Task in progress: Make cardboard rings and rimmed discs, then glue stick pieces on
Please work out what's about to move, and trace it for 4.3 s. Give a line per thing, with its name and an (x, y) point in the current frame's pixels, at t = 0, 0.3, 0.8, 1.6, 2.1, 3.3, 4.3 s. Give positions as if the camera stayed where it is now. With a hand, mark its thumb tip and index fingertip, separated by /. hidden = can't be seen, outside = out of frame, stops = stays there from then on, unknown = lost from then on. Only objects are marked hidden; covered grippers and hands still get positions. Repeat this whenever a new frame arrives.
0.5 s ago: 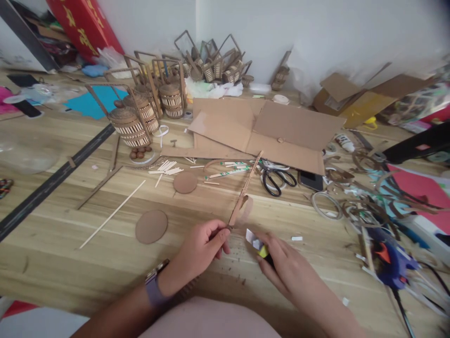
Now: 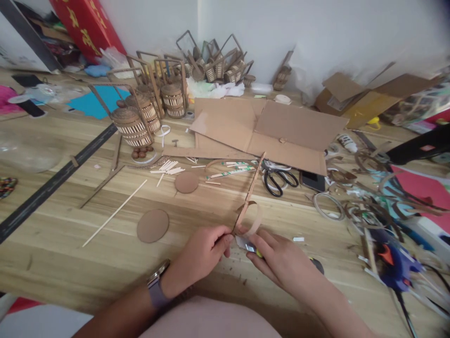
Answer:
black and yellow utility knife: (278, 255) (281, 255) (282, 254) (280, 280) stops
left hand: (231, 235)/(228, 254) (232, 237)/(228, 255) (234, 241)/(230, 258) (233, 236)/(232, 250) (234, 241)/(236, 253) (239, 244)/(237, 257) (238, 245)/(238, 254)
right hand: (250, 249)/(239, 230) (250, 250)/(236, 231) (253, 251)/(236, 236) (252, 252)/(241, 231) (245, 248)/(244, 235) (245, 244)/(241, 246) (244, 246)/(241, 247)

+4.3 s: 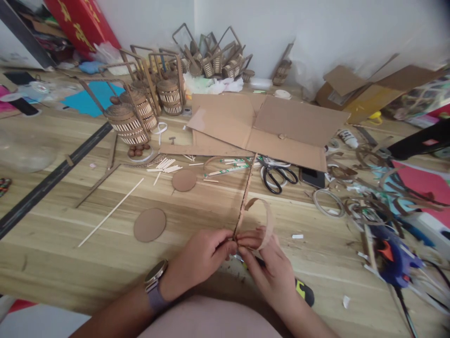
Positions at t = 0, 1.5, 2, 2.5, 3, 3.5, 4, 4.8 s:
thin cardboard strip: (245, 207) (247, 216) (251, 222) (246, 213) stops
left hand: (236, 243)/(236, 253) (234, 242)/(233, 256) (236, 248)/(235, 262) (235, 242)/(237, 252) (235, 244)/(236, 259) (234, 241)/(235, 254) (235, 244)/(238, 257) (235, 244)/(238, 259)
right hand: (242, 245)/(238, 245) (243, 244)/(239, 244) (252, 242)/(247, 243) (243, 246)/(242, 247) (250, 240)/(246, 242) (246, 245)/(242, 246) (253, 244)/(248, 245) (249, 245)/(246, 244)

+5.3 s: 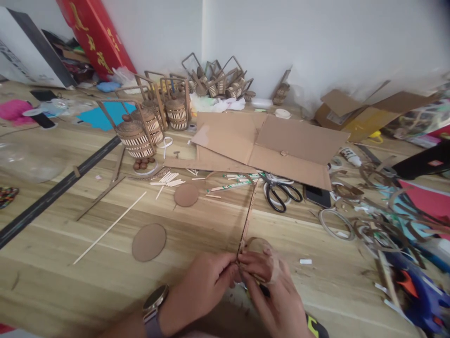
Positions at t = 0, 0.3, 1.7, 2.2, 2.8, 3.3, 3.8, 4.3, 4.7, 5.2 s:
thin cardboard strip: (247, 240) (248, 238) (253, 240) (248, 240) (248, 244) (251, 242) (261, 244) (280, 247) (272, 246) (283, 248)
right hand: (247, 271)/(242, 271) (252, 269)/(249, 269) (256, 268)/(253, 264) unknown

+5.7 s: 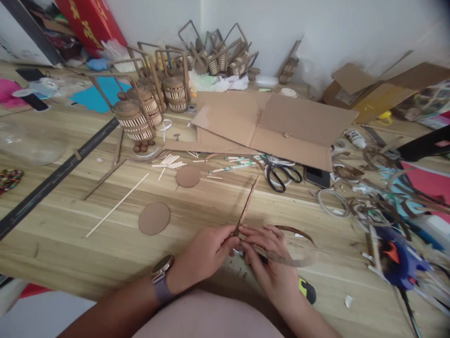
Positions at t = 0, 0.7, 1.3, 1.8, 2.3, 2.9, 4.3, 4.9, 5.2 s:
thin cardboard strip: (285, 228) (282, 223) (271, 207) (262, 198) (265, 199) (268, 193) (269, 199) (267, 195) (274, 210)
right hand: (245, 243)/(243, 242) (247, 241)/(247, 238) (254, 240)/(248, 237) (248, 245)/(245, 242) (255, 244)/(250, 243) (250, 244)/(247, 242) (253, 246)/(247, 244) (252, 243)/(246, 241) (259, 242)/(251, 239)

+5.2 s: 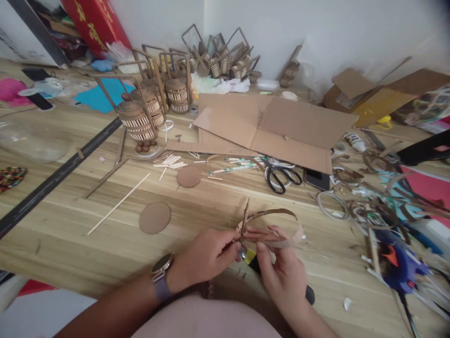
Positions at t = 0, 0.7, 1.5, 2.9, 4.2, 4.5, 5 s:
thin cardboard strip: (274, 211) (269, 201) (271, 205) (280, 213) (277, 206) (271, 201) (274, 205)
right hand: (259, 242)/(251, 239) (248, 244)/(246, 245) (247, 247)/(247, 243) (254, 243)/(249, 240) (247, 245)/(247, 244) stops

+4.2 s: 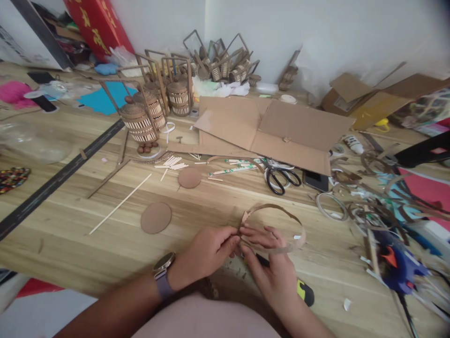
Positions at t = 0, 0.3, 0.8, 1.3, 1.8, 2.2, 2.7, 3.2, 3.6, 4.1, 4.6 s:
thin cardboard strip: (276, 207) (270, 202) (274, 205) (269, 197) (271, 205) (266, 197) (265, 198) (242, 193) (234, 196) (235, 201) (236, 202)
black and yellow utility knife: (276, 275) (276, 275) (276, 275) (276, 275) (276, 275) (276, 275) (276, 275) (267, 266) (269, 258) (265, 257) (265, 257)
left hand: (239, 237)/(240, 251) (238, 238)/(241, 248) (239, 240)/(241, 248) (236, 243)/(241, 254) (239, 238)/(243, 249) (238, 241)/(243, 252) (240, 239)/(243, 248) (229, 217)/(229, 232) (228, 217)/(227, 233) (231, 220)/(228, 238) (232, 223)/(225, 240)
right hand: (246, 244)/(247, 243) (246, 244)/(244, 242) (248, 246)/(246, 243) (253, 243)/(249, 242) (245, 246)/(246, 245) (252, 242)/(251, 243) (248, 239)/(248, 238) (253, 264)/(254, 256) (258, 249)/(245, 230) (250, 250)/(236, 228) (251, 251)/(235, 231)

